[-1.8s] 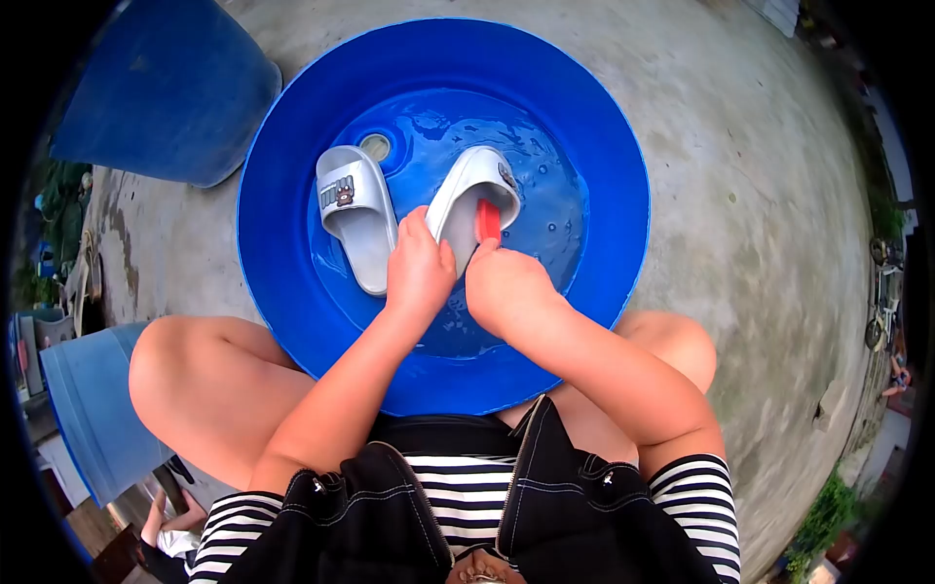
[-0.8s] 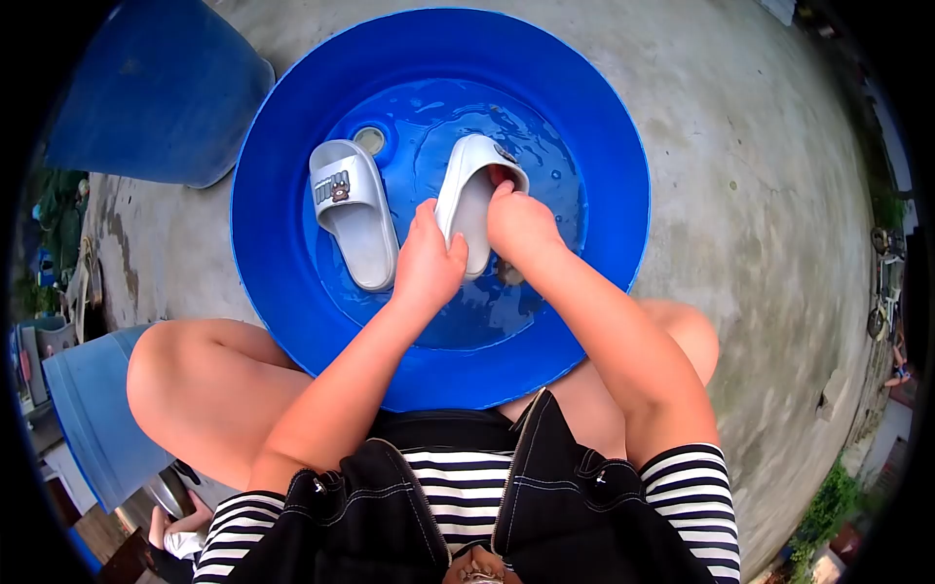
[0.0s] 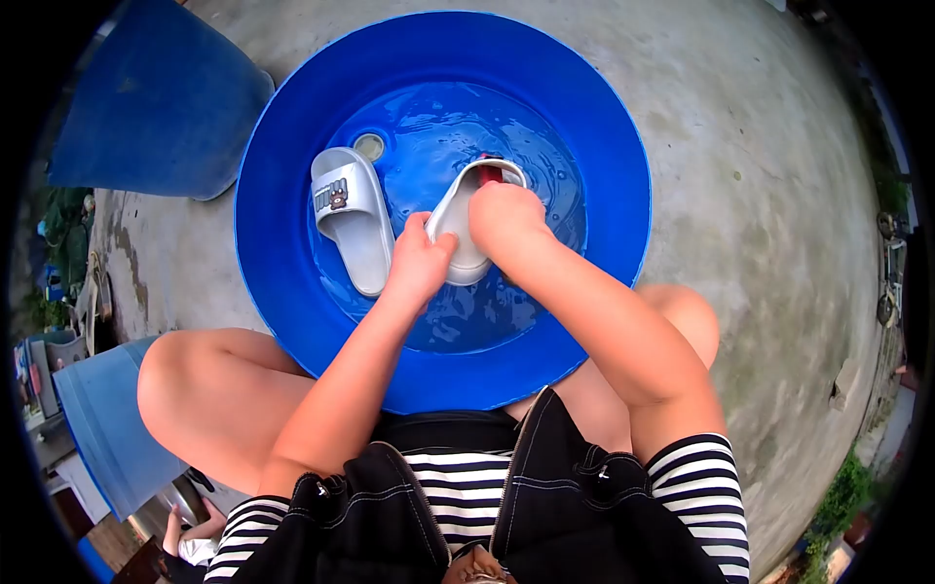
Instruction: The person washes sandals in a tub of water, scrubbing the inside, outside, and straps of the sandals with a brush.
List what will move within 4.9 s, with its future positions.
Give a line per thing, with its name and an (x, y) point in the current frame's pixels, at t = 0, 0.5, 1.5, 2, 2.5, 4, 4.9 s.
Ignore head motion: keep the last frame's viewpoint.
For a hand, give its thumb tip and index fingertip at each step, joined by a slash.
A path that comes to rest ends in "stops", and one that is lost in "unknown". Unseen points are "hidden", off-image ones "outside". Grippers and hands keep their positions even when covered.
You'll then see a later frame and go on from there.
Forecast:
white slide sandal with bear logo: (465, 213) (463, 206) (463, 213) (458, 207) (469, 211) (472, 212) (384, 167)
red scrubbing brush: (491, 178) (475, 202) (491, 179) (480, 200) (498, 179) (499, 184) (536, 150)
left hand: (450, 233)/(432, 217) (446, 236)/(428, 221) (451, 234)/(427, 216) (445, 235)/(421, 217) (459, 240)/(436, 219) (460, 240)/(434, 218) (383, 212)/(361, 202)
right hand: (484, 229)/(487, 220) (475, 250)/(484, 231) (488, 224)/(494, 219) (478, 255)/(479, 250) (498, 217)/(502, 216) (500, 227)/(504, 223) (575, 183)/(567, 166)

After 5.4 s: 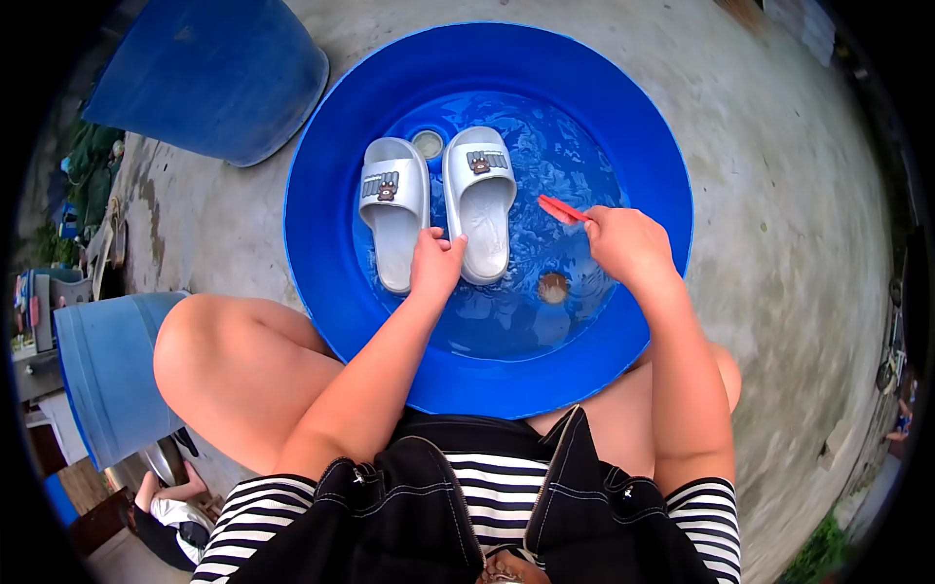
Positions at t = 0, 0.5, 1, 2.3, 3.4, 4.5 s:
white slide sandal with bear logo: (479, 201) (407, 226) stops
white slide sandal with bear logo: (394, 212) (422, 217) (410, 195) (494, 244) stops
red scrubbing brush: (565, 212) (578, 194) (555, 188) (517, 259) (511, 231) (513, 233)
left hand: (461, 244)/(440, 229) (422, 232)/(396, 232) (391, 205)/(386, 202) (485, 237)/(461, 237) stops
right hand: (595, 222)/(594, 227) (594, 217)/(598, 211) (573, 220)/(570, 204) (535, 311)/(542, 292) (531, 273)/(532, 264) (529, 269)/(529, 265)

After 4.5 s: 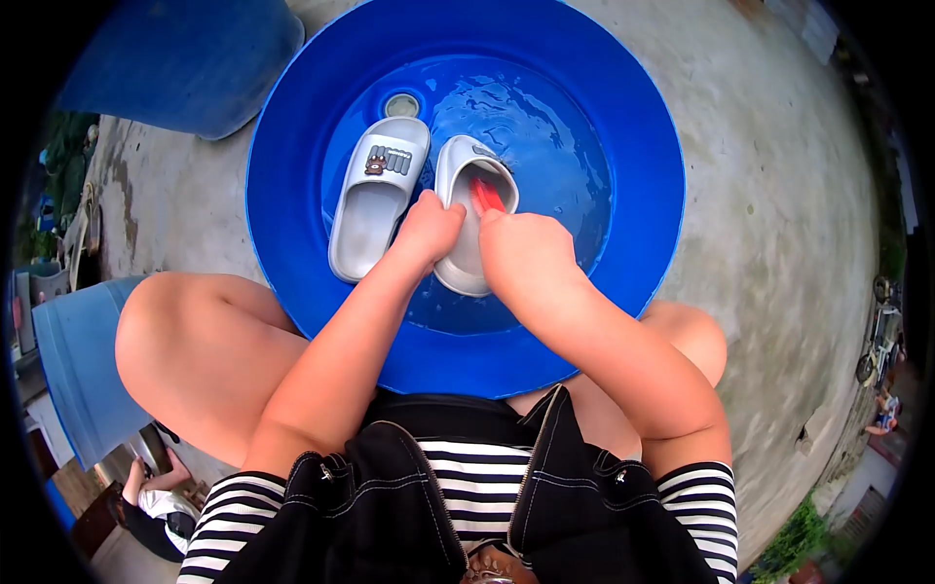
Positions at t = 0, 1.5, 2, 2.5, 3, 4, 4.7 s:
white slide sandal with bear logo: (472, 215) (477, 233) (480, 232) (480, 229) (474, 224) (479, 222) (480, 208)
red scrubbing brush: (488, 200) (488, 183) (494, 188) (493, 176) (485, 197) (499, 188) (503, 178)
left hand: (460, 204)/(441, 205) (478, 213)/(488, 218) (481, 222)/(490, 217) (474, 211)/(483, 208) (471, 215)/(478, 213) (473, 214)/(479, 209) (468, 200)/(456, 186)
right hand: (504, 238)/(504, 233) (497, 225)/(499, 221) (502, 231)/(503, 215) (504, 207)/(504, 197) (494, 245)/(494, 231) (504, 238)/(506, 232) (508, 216)/(515, 209)

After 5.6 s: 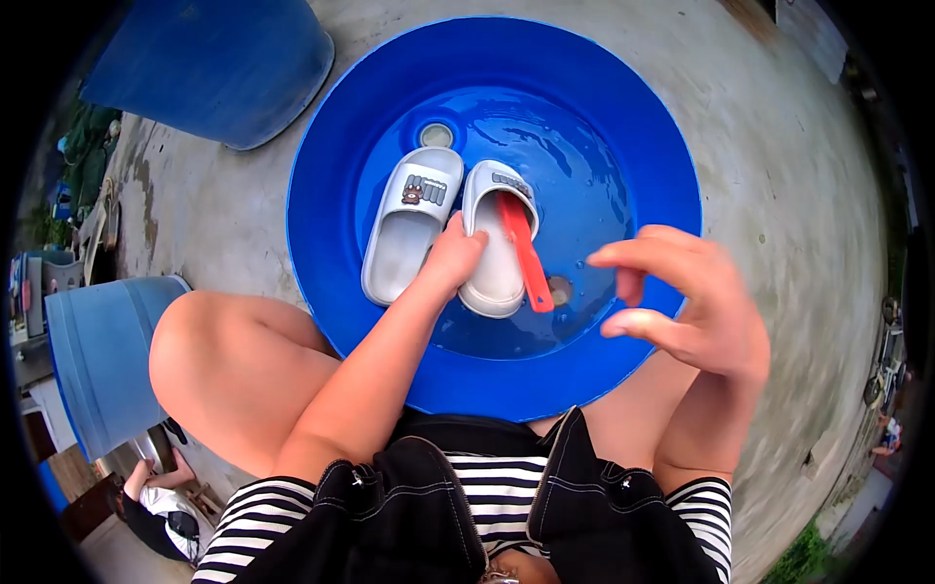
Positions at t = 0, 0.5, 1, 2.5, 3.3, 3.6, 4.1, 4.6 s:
red scrubbing brush: (526, 251) (526, 251) (526, 251) (516, 232) (515, 213) (507, 237) (516, 203) (511, 218)

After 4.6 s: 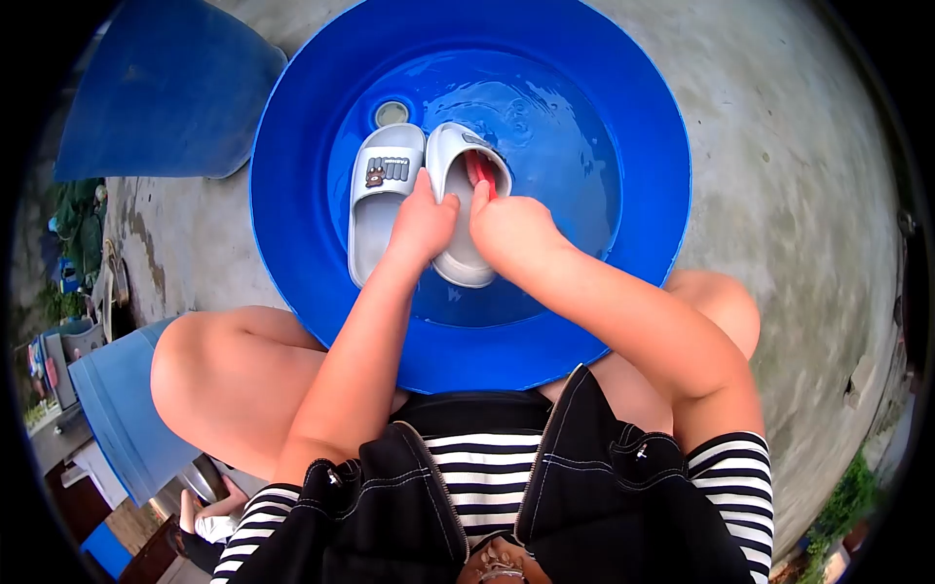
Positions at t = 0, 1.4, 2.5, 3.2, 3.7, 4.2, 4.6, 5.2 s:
white slide sandal with bear logo: (465, 201) (470, 187) (487, 173) (486, 177) (503, 187) (503, 181) (502, 179) (501, 191)
red scrubbing brush: (482, 175) (564, 165) (490, 174) (483, 182) (505, 165) (492, 175) (487, 174) (496, 163)
left hand: (453, 197)/(417, 170) (465, 213)/(448, 201) (467, 188)/(478, 173) (472, 193)/(480, 182) (491, 201)/(502, 188) (487, 201)/(481, 167) (488, 200)/(481, 168) (491, 207)/(482, 174)
right hand: (496, 226)/(487, 184) (591, 184)/(586, 186) (534, 220)/(521, 184) (522, 223)/(516, 198) (529, 210)/(528, 189) (525, 222)/(523, 205) (524, 219)/(522, 207) (525, 198)/(525, 186)

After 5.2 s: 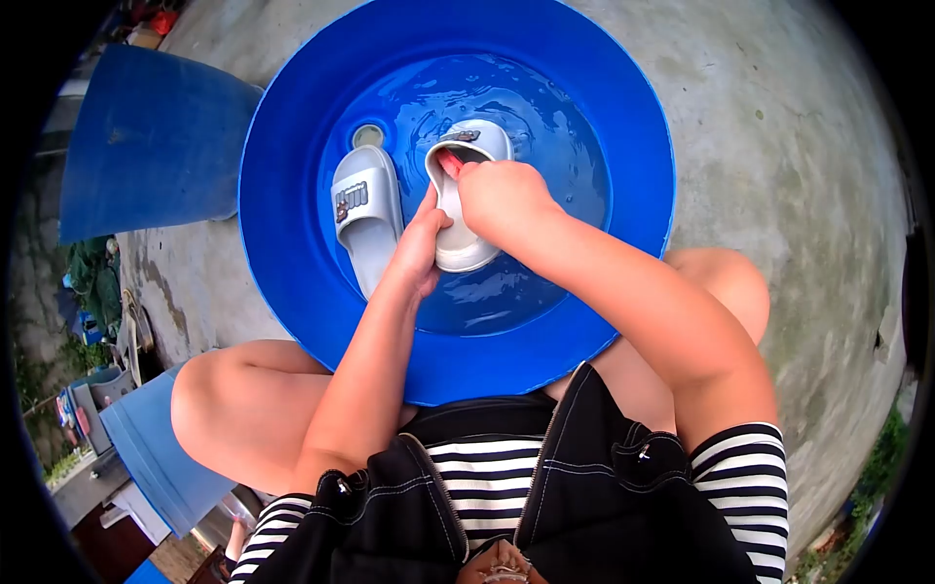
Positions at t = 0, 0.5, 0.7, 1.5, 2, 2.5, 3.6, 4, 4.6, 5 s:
white slide sandal with bear logo: (462, 194) (460, 191) (466, 187) (460, 189) (457, 194) (442, 186) (465, 175) (480, 173) (440, 179) (431, 170)
red scrubbing brush: (451, 165) (452, 166) (450, 182) (446, 183) (447, 168) (495, 105) (485, 102) (512, 99) (453, 159) (495, 120)
left hand: (450, 216)/(441, 179) (444, 204)/(437, 182) (451, 208)/(443, 179) (439, 198)/(444, 181) (444, 203)/(442, 185) (431, 213)/(409, 169) (440, 233)/(469, 181) (434, 230)/(438, 172) (440, 223)/(419, 213) (447, 175)/(428, 177)
right hand: (482, 201)/(483, 187) (480, 211)/(479, 202) (483, 232)/(481, 218) (483, 230)/(480, 214) (480, 209)/(480, 198) (528, 129)/(522, 138) (515, 127)/(505, 108) (542, 123)/(537, 102) (492, 176)/(485, 150) (515, 137)/(526, 115)

